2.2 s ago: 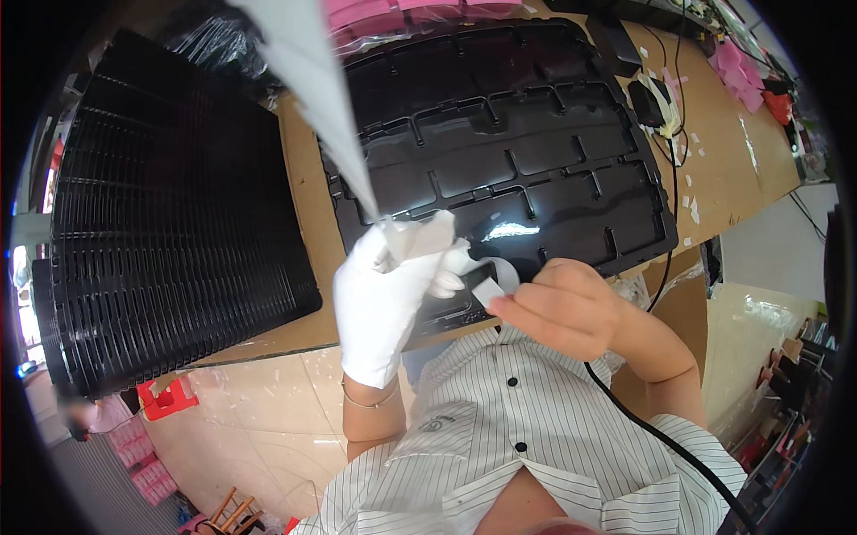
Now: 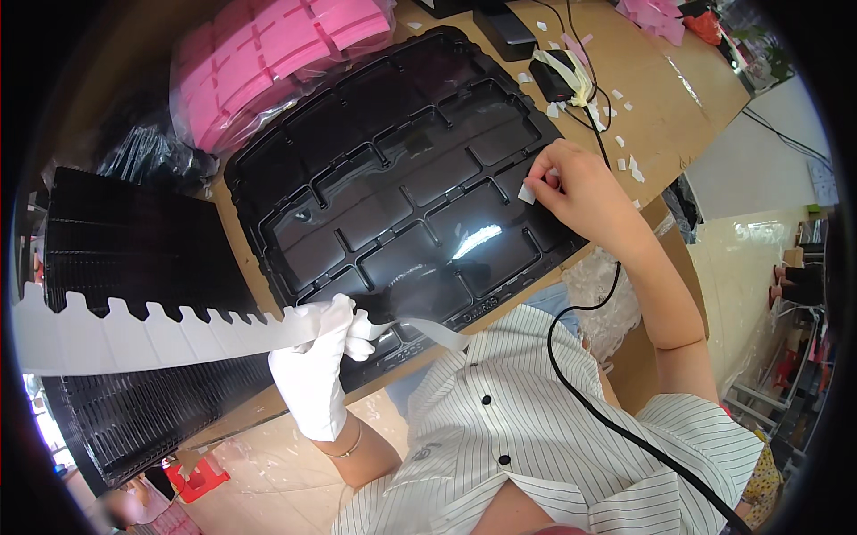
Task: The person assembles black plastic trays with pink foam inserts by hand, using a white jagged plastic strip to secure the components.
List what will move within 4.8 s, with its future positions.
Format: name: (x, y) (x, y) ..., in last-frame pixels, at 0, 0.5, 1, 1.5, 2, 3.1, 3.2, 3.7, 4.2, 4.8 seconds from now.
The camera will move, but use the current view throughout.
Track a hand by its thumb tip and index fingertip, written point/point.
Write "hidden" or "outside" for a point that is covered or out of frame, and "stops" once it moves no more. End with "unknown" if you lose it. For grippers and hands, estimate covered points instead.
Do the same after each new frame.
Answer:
white jagged strip: (188, 341) (187, 342) (216, 389) (227, 416) (283, 281) (422, 137) stops
pink foam insert sheet: (274, 53) (274, 53) (274, 53) (274, 53) (274, 53) (247, 40) (244, 43) (225, 64) (296, 132) (368, 211)
small white tape piece: (528, 194) (549, 208) (570, 224) (552, 230) hidden hidden hidden hidden hidden hidden
left hand: (341, 303)/(339, 308) (343, 304)/(343, 310) (391, 344)/(382, 331) (413, 350)/(403, 338) (427, 335)/(420, 321) (410, 431)/(404, 387) (403, 406)/(398, 366) (199, 160)/(228, 155) (247, 196)/(245, 190) (324, 287)/(268, 267)
right hand: (532, 182)/(543, 180) (535, 224)/(544, 213) (610, 268)/(613, 264) (552, 215)/(566, 206) (663, 239)/(667, 234) (329, 29)/(326, 23) (329, 25)/(328, 17) outside (471, 49)/(463, 38) (545, 170)/(541, 140)

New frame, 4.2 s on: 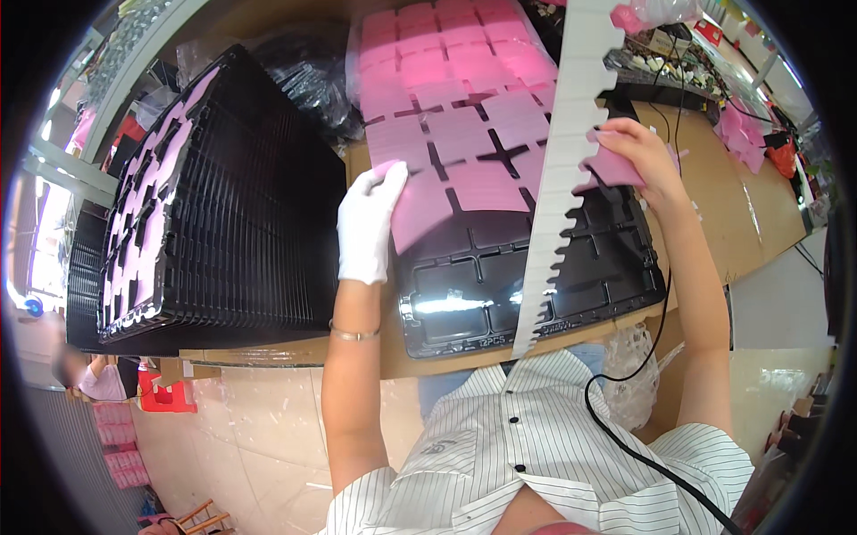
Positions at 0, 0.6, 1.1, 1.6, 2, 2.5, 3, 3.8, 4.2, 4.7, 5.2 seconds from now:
white jagged strip: (556, 201) (556, 201) (556, 201) (556, 201) (556, 201) (556, 201) (556, 201) (556, 201) (556, 201) (556, 201) (397, 209)
black plastic tray: (509, 247) (509, 247) (509, 247) (509, 247) (509, 247) (529, 235) (485, 189) (139, 185) stops
pink foam insert sheet: (475, 140) (505, 222) (509, 228) (497, 231) (498, 235) (540, 223) (487, 190) (139, 180) stops
left hand: (404, 168)/(394, 164) (434, 267)/(391, 232) (443, 197)/(436, 186) (437, 187)/(431, 179) (449, 258)/(428, 246) (441, 288)/(407, 250) (338, 324)/(270, 253) (220, 266)/(199, 166) (200, 279)/(186, 188) (487, 298)/(432, 211) (432, 208)/(425, 201)
right hand: (605, 136)/(600, 125) (625, 247)/(630, 223) (606, 170)/(603, 156) (588, 150)/(578, 149) (611, 233)/(606, 200) (631, 254)/(640, 191) (701, 236)/(695, 192) (692, 251)/(679, 215) (674, 262)/(651, 223) (553, 315)/(550, 274) (499, 306)/(497, 290)

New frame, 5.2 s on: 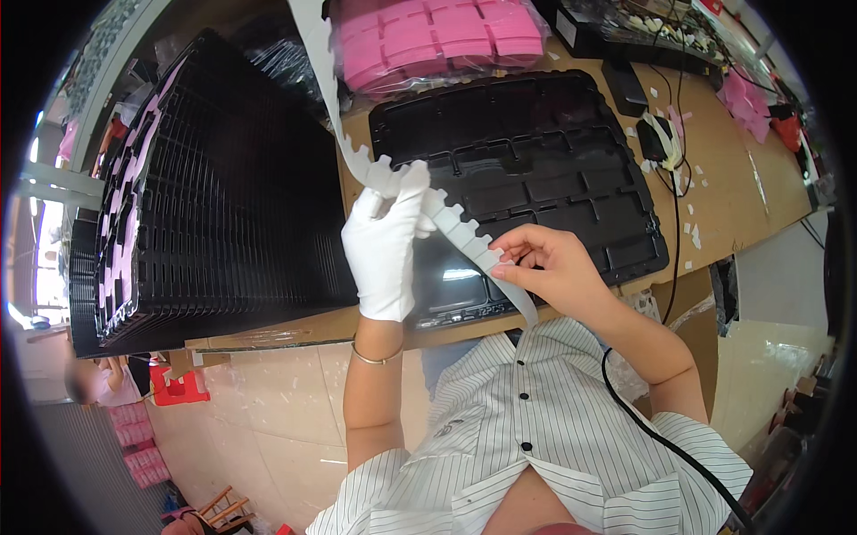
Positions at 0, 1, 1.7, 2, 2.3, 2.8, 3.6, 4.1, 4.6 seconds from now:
white jagged strip: (382, 178) (389, 158) (385, 161) (380, 159) (386, 151) (446, 136) (399, 111) (461, 28) (488, 14)
left hand: (419, 174)/(413, 167) (396, 184)/(395, 182) (396, 191)/(394, 184) (391, 185)/(391, 181) (397, 189)/(396, 177) (453, 165)/(453, 152) (461, 145)/(462, 144) (538, 89)/(535, 88) (545, 94)/(542, 86)
right hand: (498, 273)/(495, 255) (424, 124)/(428, 116) (423, 125)/(430, 121) (423, 130)/(426, 126) (461, 132)/(458, 124) (493, 180)/(494, 168) (575, 104)/(560, 99) (591, 127)/(577, 117) (594, 122)/(577, 109)

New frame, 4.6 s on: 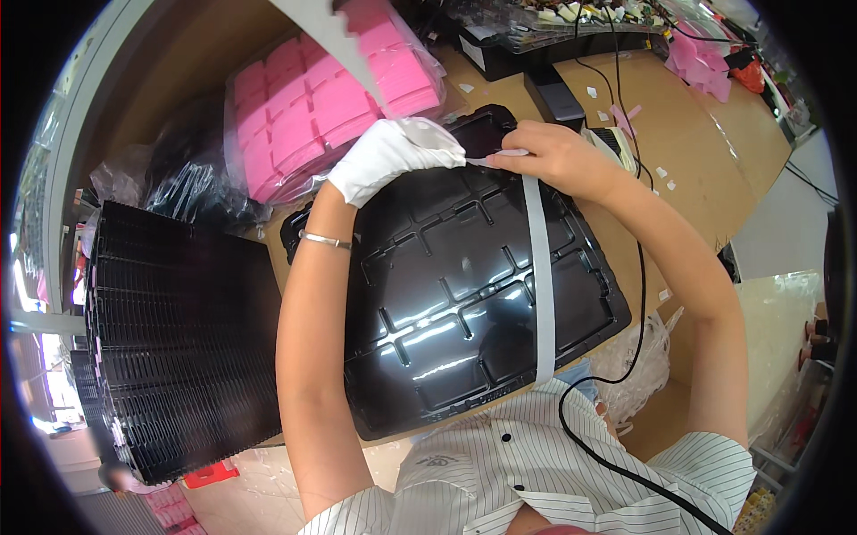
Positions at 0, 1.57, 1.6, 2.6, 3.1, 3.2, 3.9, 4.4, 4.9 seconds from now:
white jagged strip: (364, 78) (293, 416) (304, 417) (338, 372) (323, 358) (328, 355) (323, 336) (317, 352) (322, 352)
small white tape piece: hidden (410, 444) (408, 454) (394, 357) hidden hidden hidden hidden hidden
small white tape piece: hidden hidden hidden hidden hidden hidden hidden (562, 285) (568, 333)
left hand: (452, 153)/(451, 140) (373, 410)/(371, 394) (366, 416)/(363, 401) (371, 415)/(369, 403) (385, 394)/(381, 378) (393, 384)/(388, 367) (429, 358)/(422, 341) (433, 364)/(425, 349) (429, 363)/(420, 349)
right hand: (520, 164)/(495, 157) (430, 433)/(422, 434) (426, 445)/(418, 449) (399, 347)/(403, 341) (416, 378)/(412, 372) (414, 395)/(421, 388) (531, 349)/(527, 344) (566, 274)/(583, 271) (581, 320)/(592, 314)

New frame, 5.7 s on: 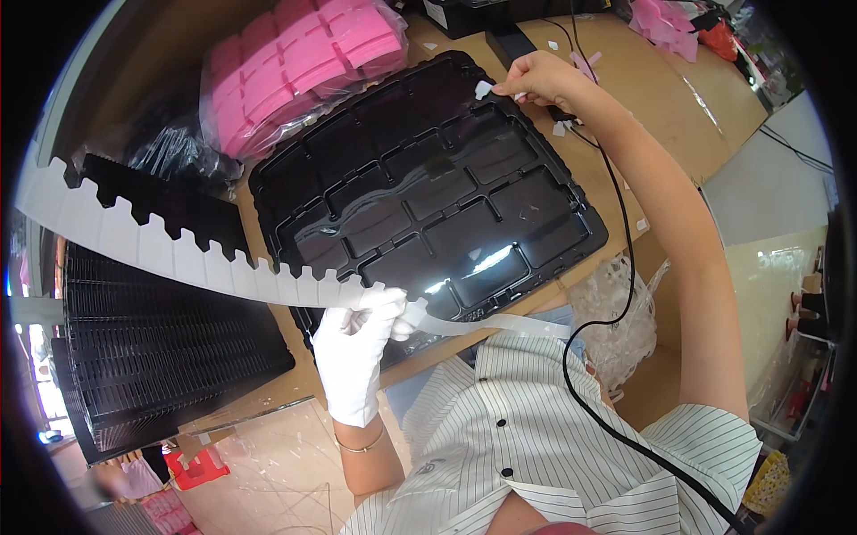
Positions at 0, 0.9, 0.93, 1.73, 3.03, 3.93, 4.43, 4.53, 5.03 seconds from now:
white jagged strip: (268, 285) (258, 336) (262, 343) (399, 125) stops
pink foam insert sheet: (301, 70) (301, 70) (301, 70) (301, 70) (301, 70) (307, 52) stops
left hand: (394, 302)/(386, 288) (403, 367)/(396, 350) (403, 370)/(395, 354) (436, 358)/(430, 353) (419, 361)/(416, 356) (312, 311)/(316, 312) (316, 200)/(321, 202) (317, 178)/(324, 181) (336, 157)/(343, 163)
right hand: (494, 93)/(508, 88) (673, 174)/(667, 167) (680, 196)/(676, 188) (627, 102)/(628, 90) (631, 216)/(625, 213) (394, 46)/(384, 40) (393, 45)/(395, 42) (396, 50)/(396, 46) (382, 51)/(377, 38)

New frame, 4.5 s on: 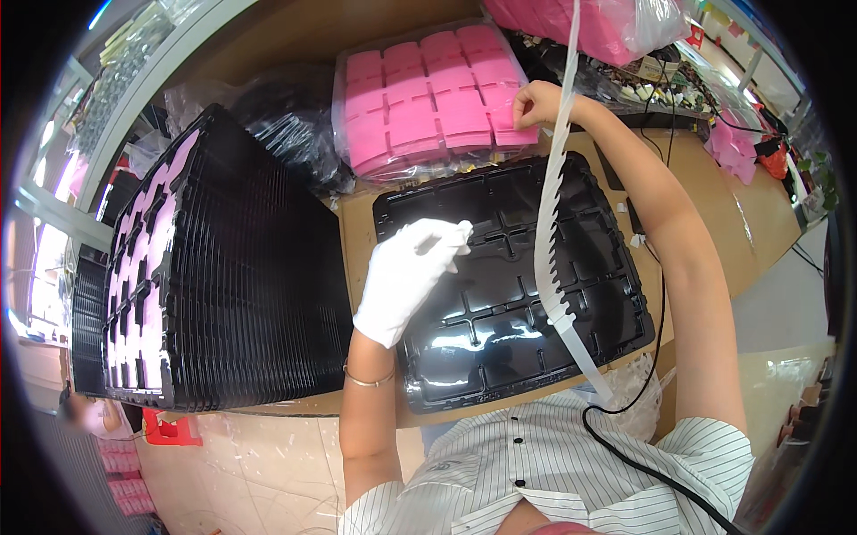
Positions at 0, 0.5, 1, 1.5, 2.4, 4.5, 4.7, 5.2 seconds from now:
pink foam insert sheet: (434, 94) (433, 95) (431, 89) (447, 134) (496, 227) (558, 253) (554, 254) (538, 253)
left hand: (464, 234)/(461, 235) (477, 219)/(476, 224) (509, 159)/(505, 124) (342, 184)/(377, 174) (347, 194)/(340, 191) (326, 68)/(321, 56) (327, 73)/(289, 77) (488, 327)/(427, 290)
right hand: (521, 126)/(521, 122) (511, 125)/(510, 110) (502, 78)/(503, 74) (590, 152)/(579, 151) (616, 226)/(614, 214) (664, 286)/(663, 278) (660, 286)/(660, 279) (635, 274)/(632, 264)

